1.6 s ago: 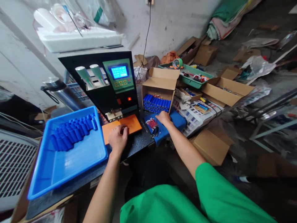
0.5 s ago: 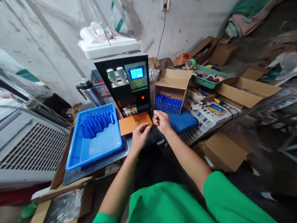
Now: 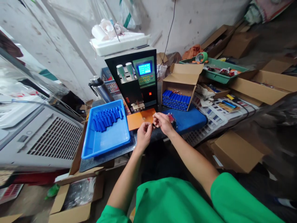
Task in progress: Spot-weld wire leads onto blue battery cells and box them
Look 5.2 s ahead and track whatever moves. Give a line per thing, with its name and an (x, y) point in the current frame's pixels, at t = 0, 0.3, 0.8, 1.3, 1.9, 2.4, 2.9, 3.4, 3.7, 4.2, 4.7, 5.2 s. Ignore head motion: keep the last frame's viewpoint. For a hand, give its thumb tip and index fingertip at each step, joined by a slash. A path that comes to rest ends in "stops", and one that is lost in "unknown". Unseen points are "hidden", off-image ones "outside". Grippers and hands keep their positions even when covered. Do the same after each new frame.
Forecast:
short wire lead with metal tab: (153, 121) (149, 125) (155, 130) (155, 132) (156, 132) (158, 132) (158, 124) (145, 111) (143, 112) stops
left hand: (152, 124)/(152, 126) (149, 128)/(148, 130) (109, 130)/(103, 123) (105, 128)/(101, 127) (103, 129)/(102, 131) (110, 134)/(108, 137) (142, 117)/(141, 115) (145, 117)/(144, 116) stops
right hand: (154, 114)/(154, 118) (147, 126)/(149, 127) (153, 128)/(155, 130) (153, 131)/(155, 133) (155, 130)/(157, 132) (157, 129)/(158, 131) (159, 122)/(160, 124) (146, 109)/(147, 112) (143, 109)/(143, 112) (140, 109)/(143, 112) (141, 110)/(142, 112) (144, 114)/(146, 116)

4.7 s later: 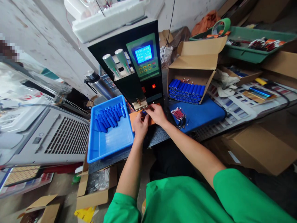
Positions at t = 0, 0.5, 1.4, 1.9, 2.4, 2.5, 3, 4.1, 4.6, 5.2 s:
short wire lead with metal tab: hidden hidden (142, 124) (147, 116) (148, 116) (150, 115) (151, 112) (151, 110) (150, 108) (148, 109)
left hand: (148, 114)/(147, 113) (148, 114)/(147, 113) (147, 123)/(147, 122) (148, 117)/(149, 119) (146, 120)/(148, 117) (148, 120)/(149, 114) (149, 117)/(146, 111) (147, 114)/(145, 114) stops
right hand: (143, 107)/(145, 110) (147, 111)/(150, 114) (149, 110)/(155, 113) (148, 115)/(150, 116) (150, 113)/(152, 115) (151, 112)/(153, 114) (151, 109)/(154, 112) (150, 107)/(153, 110) (149, 106)/(152, 110) (148, 107)/(150, 111)

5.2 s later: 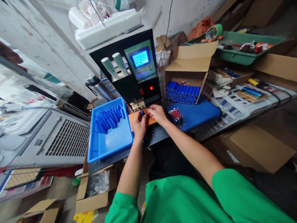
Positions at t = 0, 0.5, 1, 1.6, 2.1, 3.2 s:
right hand: (145, 108)/(148, 112) (143, 109)/(145, 112) (142, 109)/(145, 112) (143, 109)/(145, 112) (149, 112)/(148, 111) (173, 86)/(172, 85)

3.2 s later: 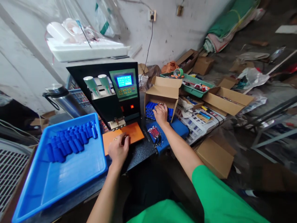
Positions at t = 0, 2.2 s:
right hand: (154, 109)/(153, 107) (199, 210)/(195, 207)

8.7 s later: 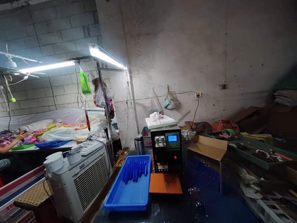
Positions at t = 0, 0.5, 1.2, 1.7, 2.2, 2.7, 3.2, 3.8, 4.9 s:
short wire lead with metal tab: hidden hidden hidden hidden hidden hidden hidden (207, 187) (203, 200)

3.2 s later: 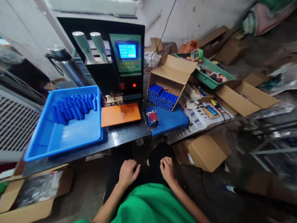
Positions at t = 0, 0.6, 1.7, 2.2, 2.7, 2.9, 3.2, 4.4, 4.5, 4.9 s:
short wire lead with metal tab: hidden (156, 115) (153, 129) (131, 146) (126, 153) (124, 157) (130, 157) (134, 120) (130, 115) (121, 110)
left hand: (139, 165)/(137, 168) (136, 169)/(134, 172) (137, 154)/(137, 148) (131, 149)/(132, 148) (126, 153)/(126, 156) (119, 156)/(120, 157) (66, 131)/(63, 132) (121, 115)/(121, 115) (121, 115)/(122, 115) (121, 115)/(122, 112)
right hand: (162, 162)/(160, 162) (156, 112)/(159, 116) (156, 123)/(157, 124) (130, 141)/(132, 143) (124, 152)/(127, 153) (123, 155)/(127, 156) (128, 156)/(131, 157) (133, 118)/(135, 120) (131, 113)/(132, 116) (122, 108)/(122, 110)

